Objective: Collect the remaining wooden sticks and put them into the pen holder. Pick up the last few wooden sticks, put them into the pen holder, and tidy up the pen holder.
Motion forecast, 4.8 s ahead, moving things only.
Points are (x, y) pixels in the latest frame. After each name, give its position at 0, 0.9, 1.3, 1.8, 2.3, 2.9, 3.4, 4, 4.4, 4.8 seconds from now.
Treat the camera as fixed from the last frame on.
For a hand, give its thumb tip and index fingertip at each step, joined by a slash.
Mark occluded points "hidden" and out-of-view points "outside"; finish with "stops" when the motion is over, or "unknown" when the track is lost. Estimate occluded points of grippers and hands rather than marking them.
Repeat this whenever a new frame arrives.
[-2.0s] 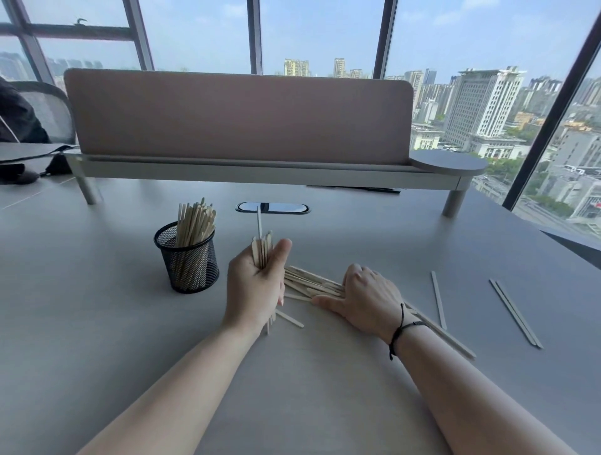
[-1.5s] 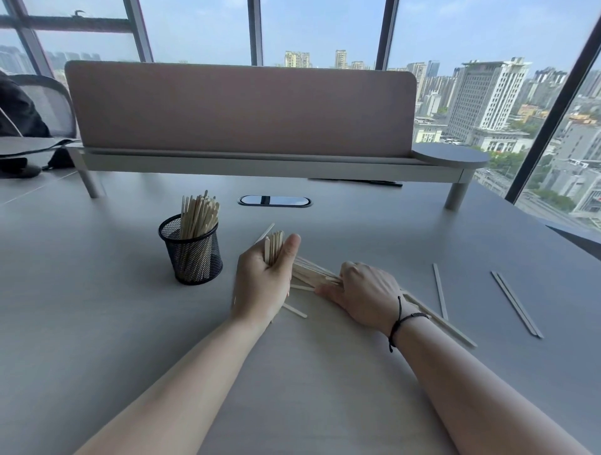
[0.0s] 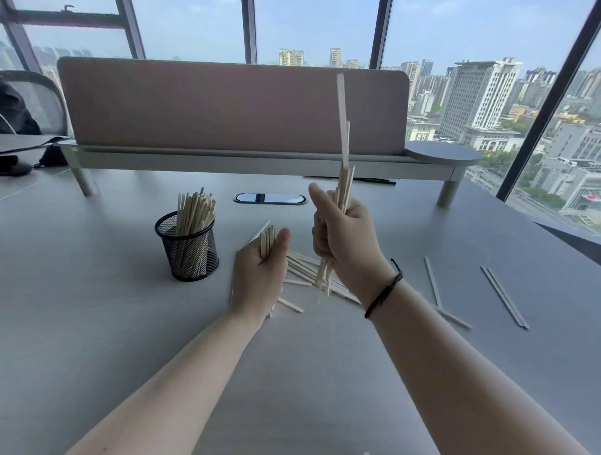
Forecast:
bundle of wooden sticks: (268, 261) (267, 264) (263, 264) (147, 178) (170, 205) hidden hidden hidden hidden hidden
bundle of wooden sticks: (338, 216) (323, 265) (323, 263) (193, 173) (189, 212) hidden hidden hidden hidden hidden
bundle of wooden sticks: hidden hidden hidden hidden hidden hidden (300, 267) (300, 267) (309, 270) (308, 277)
left hand: (284, 228)/(274, 267) (279, 232)/(278, 264) (286, 225)/(274, 267) (139, 129)/(167, 167) (174, 186)/(182, 192) (161, 183)/(172, 185) (346, 331)/(336, 282) (381, 412)/(377, 313) (314, 284)/(295, 275) (328, 290)/(289, 266)
right hand: (310, 188)/(333, 224) (296, 240)/(317, 263) (294, 241)/(318, 263) (175, 126)/(180, 163) (183, 176)/(182, 184) (178, 181)/(197, 174) (332, 287)/(336, 263) (383, 326)/(385, 295) (386, 311)/(398, 290) (338, 296)/(337, 291)

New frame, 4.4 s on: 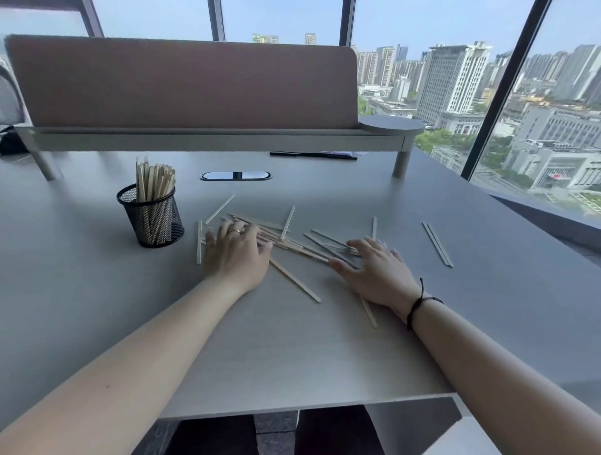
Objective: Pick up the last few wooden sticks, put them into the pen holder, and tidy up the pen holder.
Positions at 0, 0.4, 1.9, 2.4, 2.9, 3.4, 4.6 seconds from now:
bundle of wooden sticks: (272, 236) (270, 241) (283, 239) (278, 255) (269, 262) (274, 260) (293, 252)
left hand: (271, 241)/(256, 237) (281, 243)/(250, 229) (287, 229)/(271, 216) (291, 283)/(267, 222) (272, 273)/(276, 232) (282, 269)/(268, 231) (271, 245)/(280, 234)
right hand: (332, 258)/(346, 243) (291, 250)/(292, 247) (265, 231)/(285, 233) (313, 207)/(317, 207) (270, 223)/(265, 228) (282, 237)/(304, 249) (282, 250)/(294, 247)

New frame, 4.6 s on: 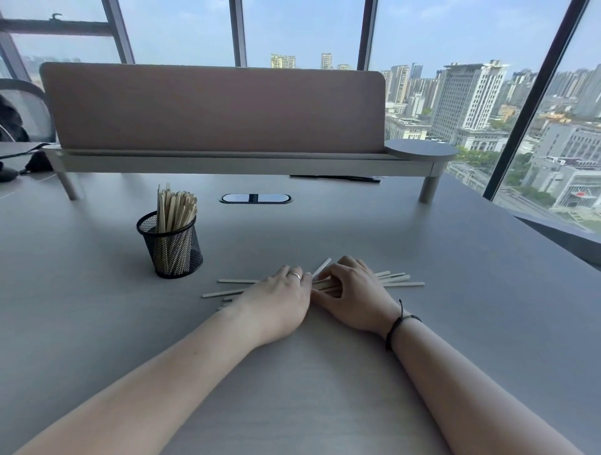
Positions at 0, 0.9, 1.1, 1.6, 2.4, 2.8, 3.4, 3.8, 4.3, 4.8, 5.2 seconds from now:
bundle of wooden sticks: (316, 285) (321, 281) (315, 279) (286, 266) (240, 234) (271, 237) (254, 262) (215, 249) (215, 249) (222, 255) (225, 253)
bundle of wooden sticks: hidden hidden hidden (316, 291) (316, 291) (316, 291) (316, 291) (298, 296) (296, 296) (288, 298) (285, 307)
left hand: (295, 282)/(304, 268) (298, 279)/(303, 279) (299, 273)/(303, 270) (273, 268)/(278, 269) (243, 249)/(258, 243) (269, 258)/(280, 259) (268, 261)/(267, 274) (223, 205)/(234, 227) (222, 208)/(232, 230) (231, 214)/(241, 238) (233, 212)/(242, 238)
right hand: (308, 289)/(319, 283) (318, 291)/(322, 258) (322, 287)/(320, 271) (320, 274)/(331, 252) (295, 301)/(310, 267) (275, 201)/(282, 206) (224, 198)/(235, 205) (257, 336)/(263, 277) (252, 314)/(275, 294) (262, 296)/(276, 289) (275, 306)/(291, 302)

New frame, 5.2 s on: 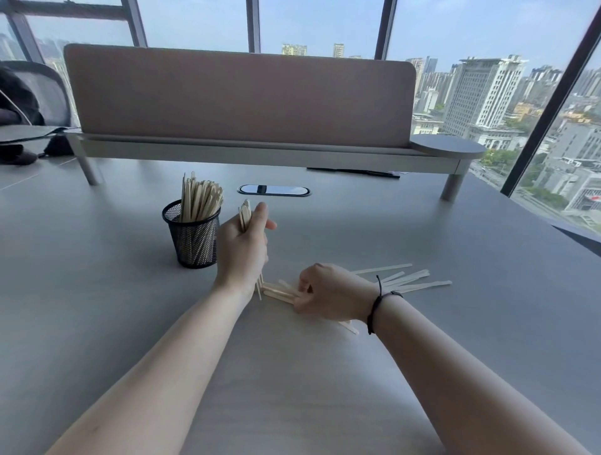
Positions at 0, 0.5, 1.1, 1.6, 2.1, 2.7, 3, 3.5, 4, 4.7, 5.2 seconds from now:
bundle of wooden sticks: (252, 246) (242, 240) (244, 226) (292, 283) (300, 286) (297, 283) (296, 266) (280, 247) (285, 256) (289, 263) (291, 262)
bundle of wooden sticks: (310, 302) (320, 294) (327, 259) (365, 210) (360, 245) (388, 240) (402, 257) (400, 268) (378, 278) (378, 266) (363, 282)
left hand: (261, 204)/(270, 230) (249, 196)/(260, 224) (261, 199)/(259, 236) (315, 307)/(312, 302) (318, 290)/(315, 288) (308, 285)/(298, 290) (300, 262)/(305, 268) (296, 205)/(289, 250) (300, 214)/(284, 254) (311, 230)/(295, 263) (312, 232)/(296, 262)
right hand: (300, 301)/(315, 297) (307, 292)/(311, 292) (320, 257)/(329, 263) (355, 203)/(368, 233) (337, 225)/(356, 254) (373, 201)/(382, 240) (366, 279)/(377, 261) (373, 288)/(377, 279) (356, 293)/(365, 296) (350, 265)/(369, 273) (347, 288)/(363, 294)

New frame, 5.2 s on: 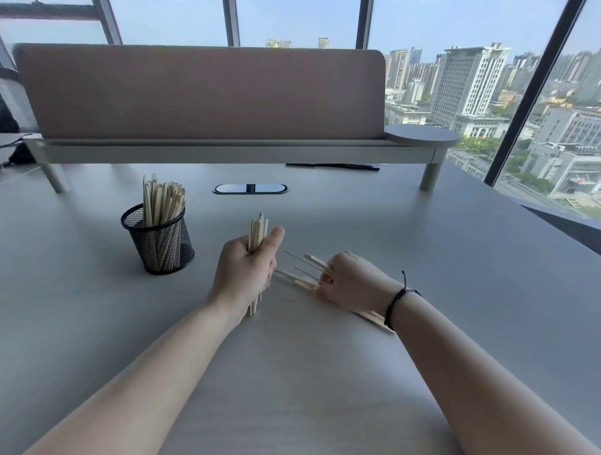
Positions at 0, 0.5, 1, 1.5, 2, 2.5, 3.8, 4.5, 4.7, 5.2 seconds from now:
bundle of wooden sticks: (336, 279) (329, 284) (351, 251) (363, 239) (339, 274) (330, 282) (328, 283) (352, 253) (351, 248) (341, 269)
left hand: (278, 230)/(261, 263) (278, 229)/(263, 262) (277, 229)/(267, 262) (276, 227)/(265, 258) (275, 227)/(261, 262) (275, 226)/(260, 262) (272, 224)/(258, 263) (272, 224)/(258, 259) (268, 219)/(255, 261) (273, 223)/(252, 261)
right hand: (320, 286)/(337, 291) (315, 284)/(327, 288) (339, 240)/(346, 258) (337, 215)/(353, 253) (305, 293)/(327, 285) (314, 289)/(320, 291) (312, 296)/(321, 296) (329, 214)/(345, 255) (326, 213)/(346, 251) (310, 224)/(350, 253)

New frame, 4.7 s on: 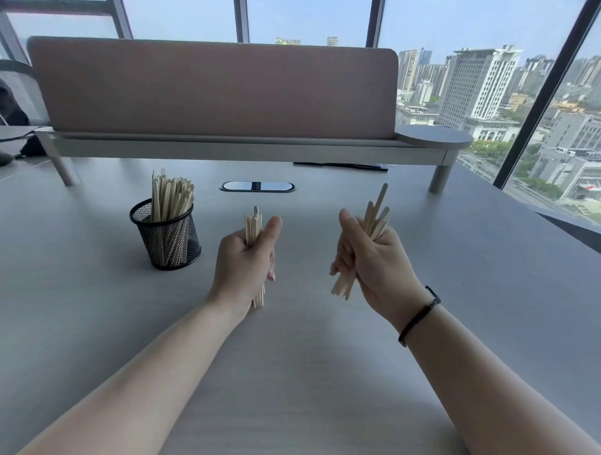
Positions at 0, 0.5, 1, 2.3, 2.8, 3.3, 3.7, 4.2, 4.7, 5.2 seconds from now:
black mesh pen holder: (166, 235) (166, 235) (166, 235) (166, 235) (166, 235) (177, 237) (179, 237) (218, 239) (250, 268) (262, 255)
bundle of wooden sticks: (255, 256) (257, 267) (216, 249) (145, 197) hidden hidden hidden hidden hidden hidden
bundle of wooden sticks: (361, 249) (351, 270) (273, 251) (169, 188) hidden hidden hidden hidden hidden hidden
left hand: (276, 217)/(263, 259) (282, 221)/(260, 259) (238, 198)/(217, 243) (160, 184)/(161, 175) (146, 180)/(170, 177) (201, 217)/(184, 198) (203, 225)/(175, 190) (245, 264)/(222, 224) (264, 300)/(253, 251) (273, 273)/(256, 239)
right hand: (337, 212)/(356, 251) (320, 223)/(359, 254) (248, 212)/(278, 233) (166, 142)/(172, 126) (161, 156)/(162, 142) (157, 168)/(149, 165) (156, 177)/(162, 192) (209, 253)/(234, 233) (227, 282)/(257, 241) (260, 271)/(263, 235)

